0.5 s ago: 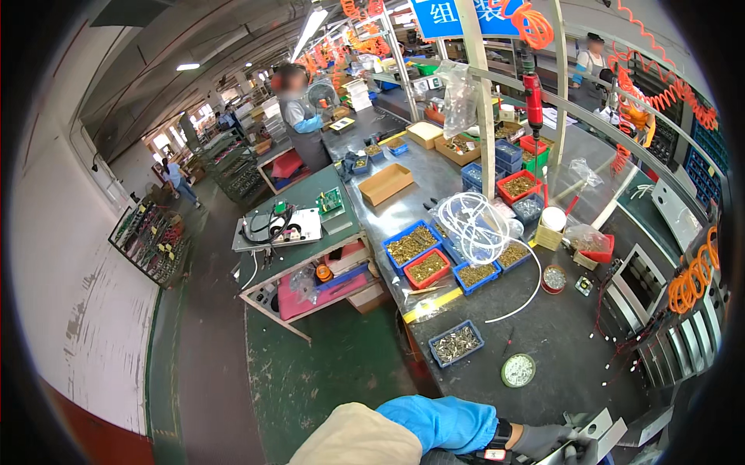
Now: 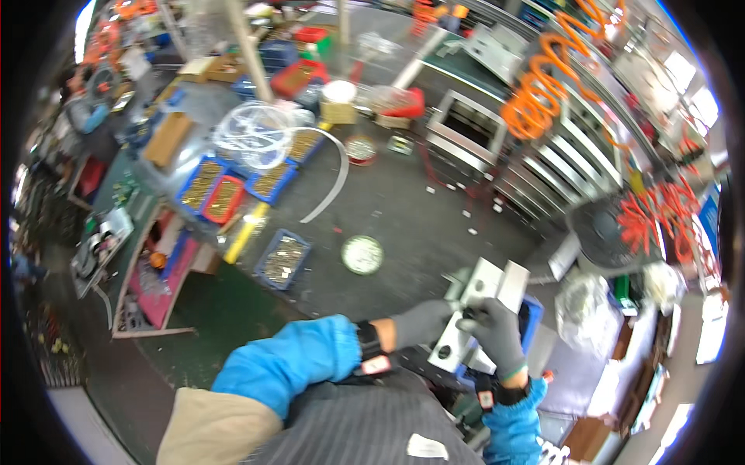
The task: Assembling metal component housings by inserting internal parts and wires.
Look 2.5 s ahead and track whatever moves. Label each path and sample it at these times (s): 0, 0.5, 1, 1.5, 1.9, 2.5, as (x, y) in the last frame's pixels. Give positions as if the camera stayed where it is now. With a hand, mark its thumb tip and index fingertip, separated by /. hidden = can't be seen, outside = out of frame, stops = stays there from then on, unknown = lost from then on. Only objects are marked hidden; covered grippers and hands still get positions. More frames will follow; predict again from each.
metal panel with round holes: (466, 315) (468, 316) (469, 316) (468, 316) (463, 315) (454, 328)
black rubber grommet: (468, 313) (470, 314) (469, 314) (466, 312) (459, 309) (451, 322)
left hand: (456, 305)/(466, 312) (460, 305)/(471, 310) (462, 304)/(474, 310) (457, 303)/(470, 308) (471, 313)/(467, 306) (463, 326)/(461, 316)
right hand: (462, 322)/(470, 306) (470, 320)/(473, 305) (467, 321)/(473, 307) (466, 317)/(477, 306) (527, 318)/(532, 315) (512, 336)/(517, 334)

